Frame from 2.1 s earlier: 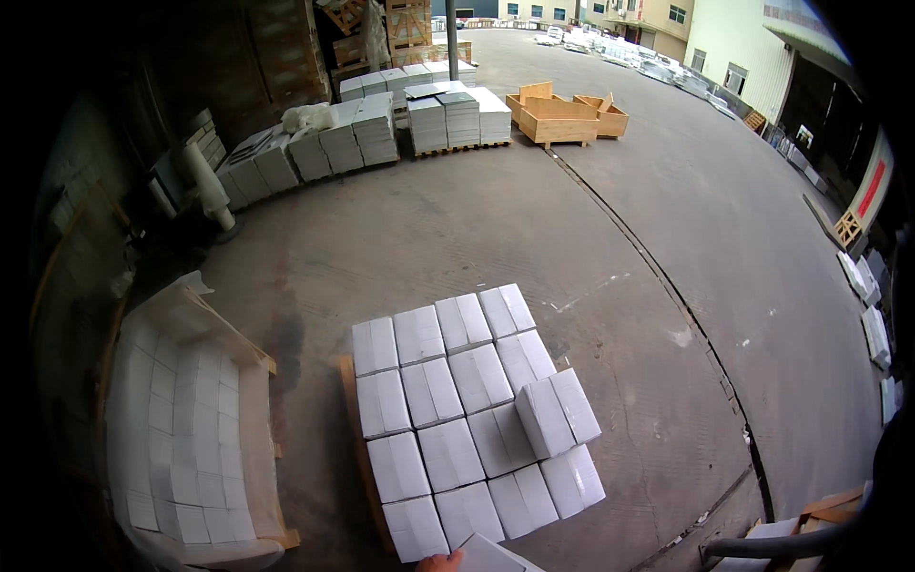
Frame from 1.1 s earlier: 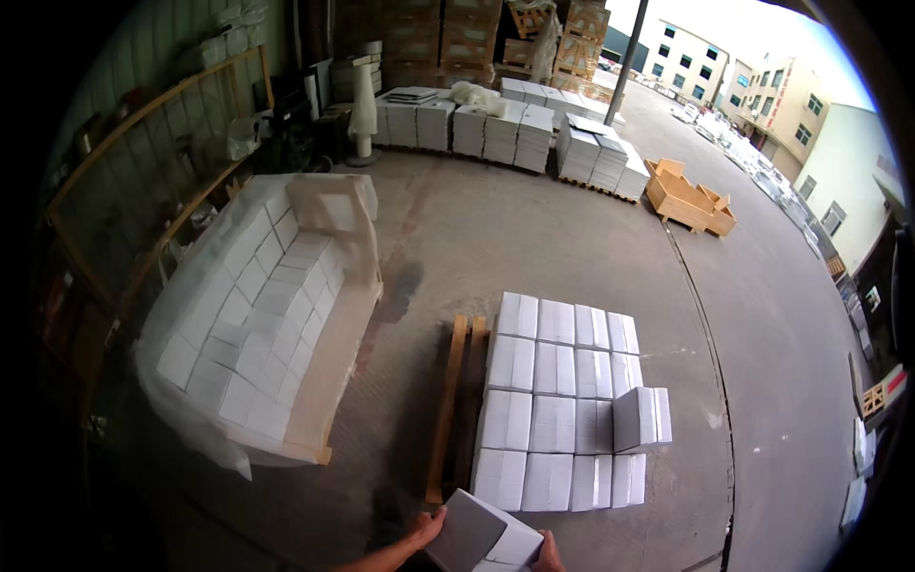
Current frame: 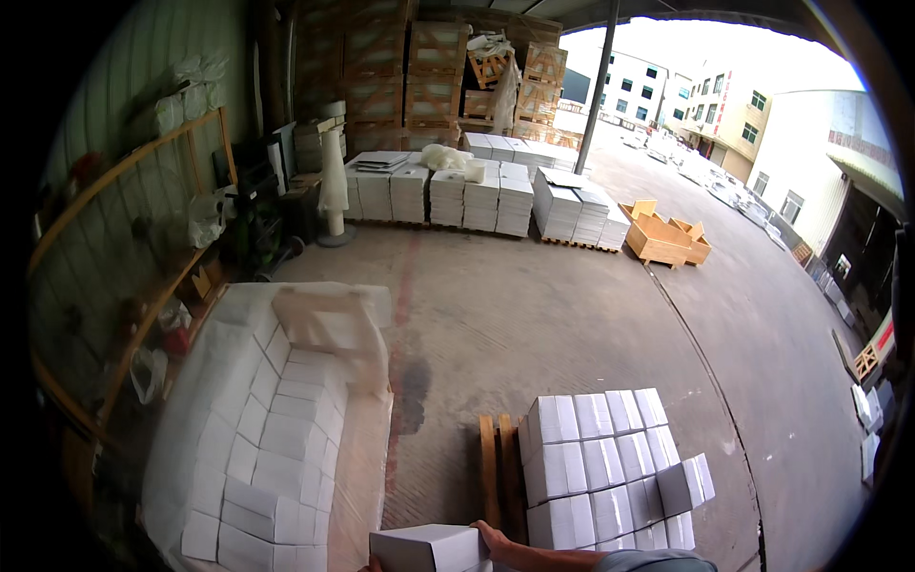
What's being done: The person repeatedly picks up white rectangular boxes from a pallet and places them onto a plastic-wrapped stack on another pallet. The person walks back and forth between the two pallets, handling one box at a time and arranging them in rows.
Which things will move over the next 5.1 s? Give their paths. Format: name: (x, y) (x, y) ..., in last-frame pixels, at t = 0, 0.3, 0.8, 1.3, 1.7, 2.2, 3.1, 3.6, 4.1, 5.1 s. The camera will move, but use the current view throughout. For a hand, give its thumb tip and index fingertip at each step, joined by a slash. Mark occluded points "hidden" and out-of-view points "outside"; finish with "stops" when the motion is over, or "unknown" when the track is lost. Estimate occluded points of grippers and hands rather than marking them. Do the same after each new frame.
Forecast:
white cardboard box: (429, 551) (411, 547) (347, 508) (307, 482) (278, 474) (283, 476) (256, 460) (265, 469) stops
left hand: (376, 558)/outside (348, 537)/(356, 556) (295, 493)/(302, 513) (266, 460)/(271, 480) (247, 464)/(246, 471) (270, 466)/(254, 466) (267, 465)/(246, 463) (256, 479)/(238, 477) (326, 525)/(314, 528) (408, 543)/(398, 543)
right hand: (471, 526)/(470, 535) (447, 505)/(448, 513) (388, 477)/(383, 485) (348, 460)/(342, 468) (321, 464)/(320, 476) (314, 472)/(301, 478) (339, 446)/(344, 458) (451, 517)/(456, 524) (476, 510)/(473, 520) outside

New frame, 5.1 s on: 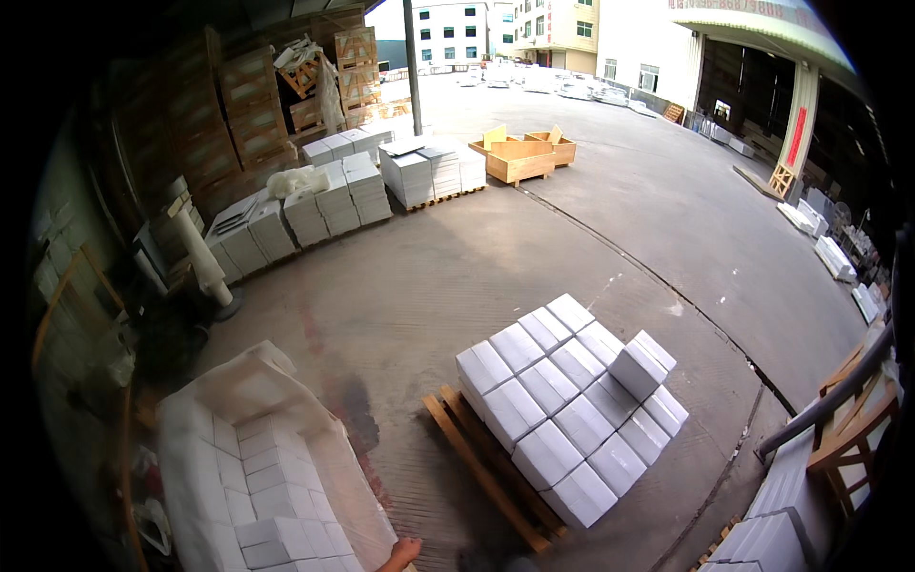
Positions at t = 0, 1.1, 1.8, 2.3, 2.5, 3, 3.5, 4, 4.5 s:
white cardboard box: (642, 366) (642, 366) (642, 366) (642, 366) (642, 366) (645, 369) (657, 382) (665, 396) (660, 445)
left hand: (421, 541)/(415, 545) (573, 533)/(560, 537) (621, 448)/(609, 455) (630, 406)/(626, 415) (624, 363)/(614, 365) (632, 347)/(624, 356) (641, 361)/(627, 369) (645, 376)/(636, 391) (654, 464)/(646, 478)
right hand: outside (684, 566)/(675, 571) (708, 471)/(700, 481) (692, 406)/(684, 420) (675, 371)/(666, 391) (665, 373)/(655, 385) (684, 390)/(671, 391) (690, 402)/(679, 404) (702, 416)/(694, 424)

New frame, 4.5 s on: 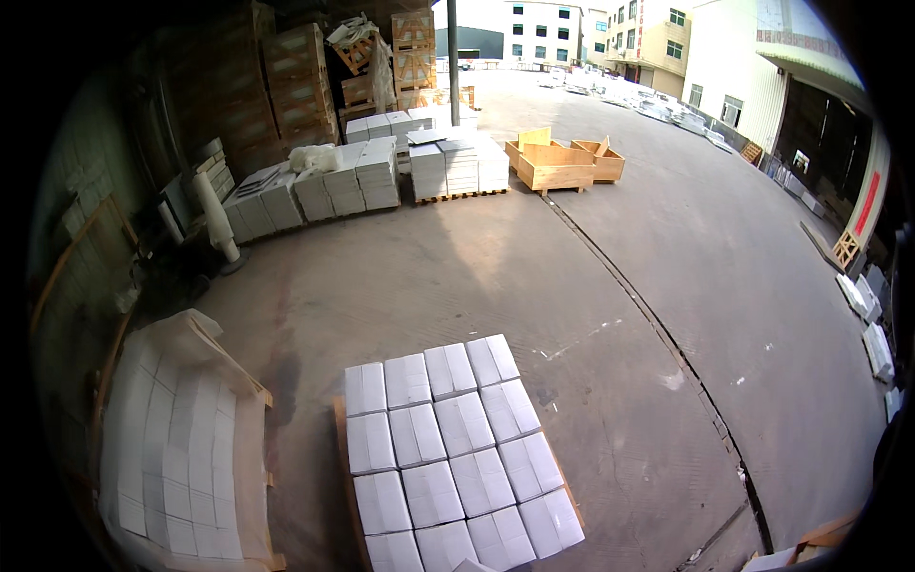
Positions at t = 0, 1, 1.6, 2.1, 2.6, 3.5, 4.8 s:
white cardboard box: (472, 566) outside outside (243, 551) (217, 489) (204, 410) (187, 375)
left hand: outside outside outside (196, 535)/(208, 548) (175, 481)/(188, 499) (171, 406)/(179, 420) (167, 371)/(171, 383)
right hand: (560, 561)/(547, 564) outside outside (263, 524)/(267, 531) (228, 451)/(234, 461) (217, 379)/(220, 388) (179, 356)/(186, 363)

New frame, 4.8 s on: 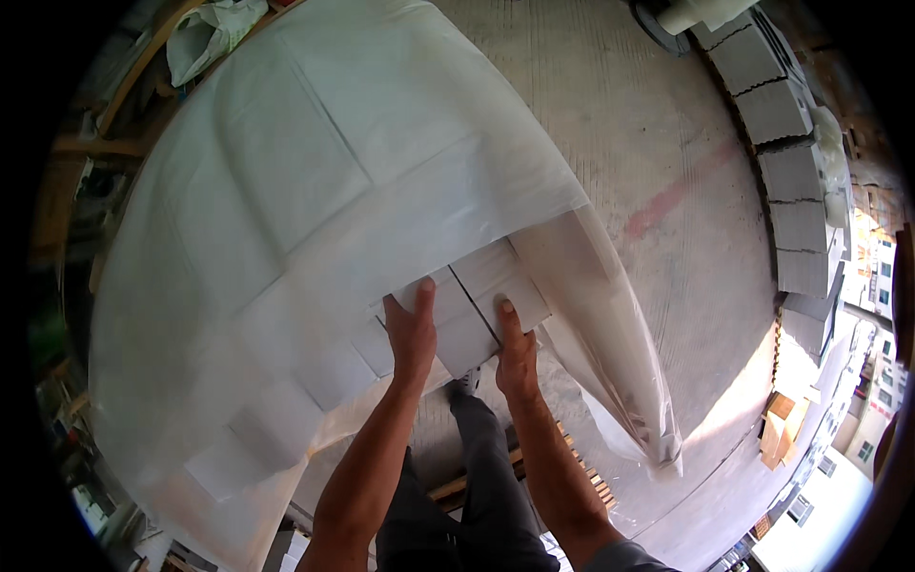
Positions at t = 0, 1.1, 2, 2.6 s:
white cardboard box: (472, 307) (457, 249) stops
left hand: (430, 279)/(408, 274) (358, 455)/(353, 454) (393, 503)/(386, 487) (419, 536)/(411, 528)
right hand: (513, 305)/(504, 294) (503, 442)/(499, 438) outside outside

